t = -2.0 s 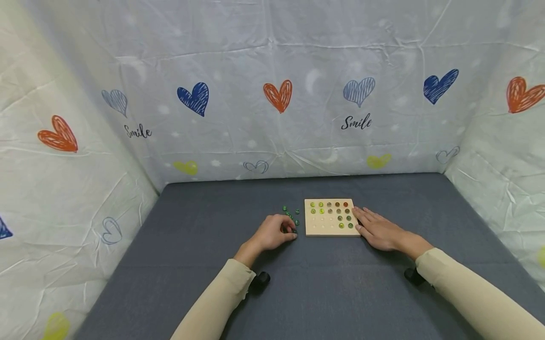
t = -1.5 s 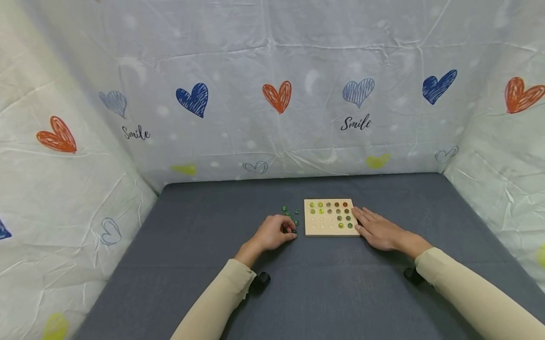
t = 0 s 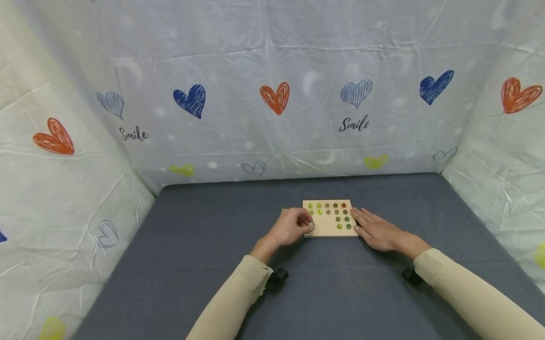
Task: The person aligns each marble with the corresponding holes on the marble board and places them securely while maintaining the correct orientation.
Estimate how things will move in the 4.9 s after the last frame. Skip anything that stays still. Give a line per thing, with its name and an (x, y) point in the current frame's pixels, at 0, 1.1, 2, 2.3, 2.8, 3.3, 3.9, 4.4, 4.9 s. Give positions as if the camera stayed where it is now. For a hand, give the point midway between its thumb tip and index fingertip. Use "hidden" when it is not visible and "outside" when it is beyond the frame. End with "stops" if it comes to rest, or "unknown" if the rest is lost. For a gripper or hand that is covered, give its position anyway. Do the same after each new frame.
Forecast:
green glass marble: (311, 224) (327, 217) stops
left hand: (297, 223) (310, 216) (309, 217) (301, 215) (274, 212) (264, 211) stops

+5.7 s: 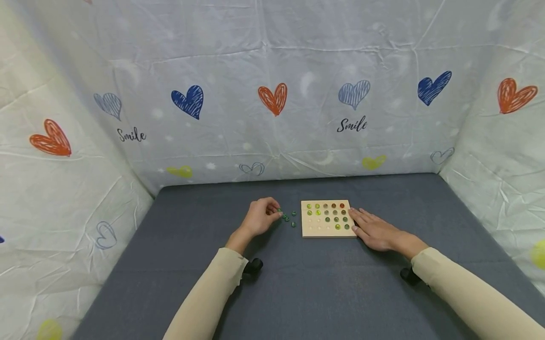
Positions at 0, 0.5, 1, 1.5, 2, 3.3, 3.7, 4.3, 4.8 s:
green glass marble: (281, 213) (293, 214) (301, 217) (309, 220) (321, 224) (328, 227) stops
left hand: (265, 210) (278, 213) (286, 215) (294, 218) (305, 222) (307, 220) (285, 213) (266, 212) (268, 213)

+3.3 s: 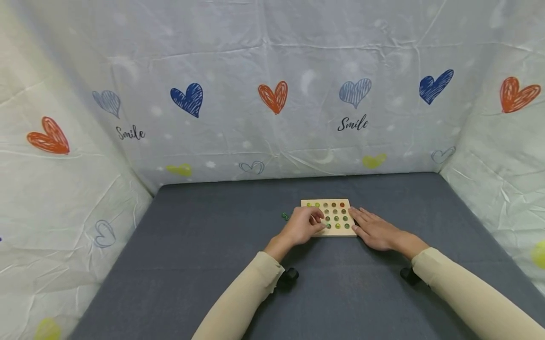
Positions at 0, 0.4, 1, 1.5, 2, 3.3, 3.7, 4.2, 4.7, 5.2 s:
green glass marble: (284, 214) (284, 214) (284, 214) (284, 214) (284, 214) (283, 214) (290, 215) (300, 215) (308, 217) (315, 218)
left hand: (307, 219) (285, 212) (266, 211) (268, 212) (269, 211) (268, 213) (275, 214) (285, 214) (293, 214) (299, 217)

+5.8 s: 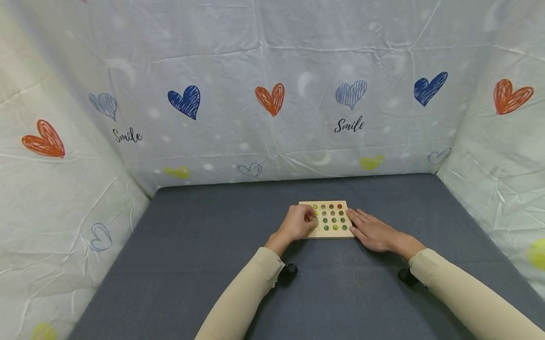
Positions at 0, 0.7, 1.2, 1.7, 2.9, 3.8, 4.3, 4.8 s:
left hand: (299, 218) (290, 209) (272, 208) (267, 212) (270, 216) stops

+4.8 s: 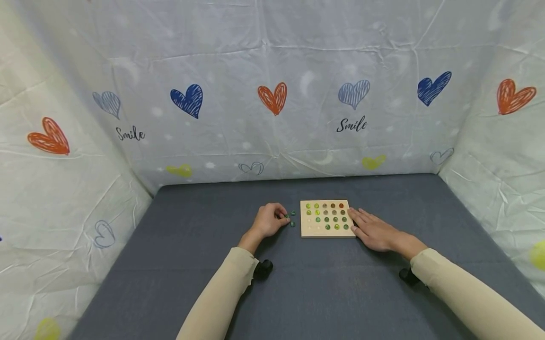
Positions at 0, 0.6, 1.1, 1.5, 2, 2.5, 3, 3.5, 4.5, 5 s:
green glass marble: (289, 215) (285, 215) (286, 215) (292, 216) (297, 216) (302, 217) (306, 219) (312, 221) (317, 224) (318, 225)
left hand: (272, 216) (270, 216) (271, 214) (276, 215) (282, 215) (287, 216) (291, 217) (297, 220) (301, 224) (301, 224)

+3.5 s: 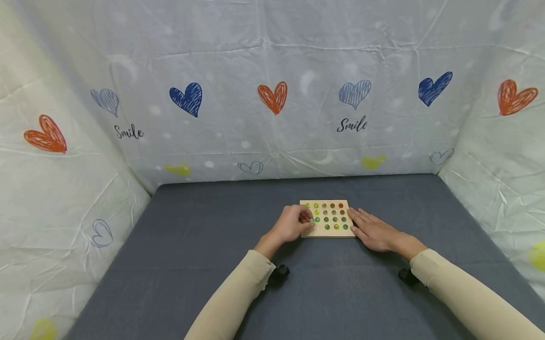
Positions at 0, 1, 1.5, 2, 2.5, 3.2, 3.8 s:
left hand: (297, 220) (301, 224) (301, 224) (300, 223) (282, 210) (275, 210) (277, 210)

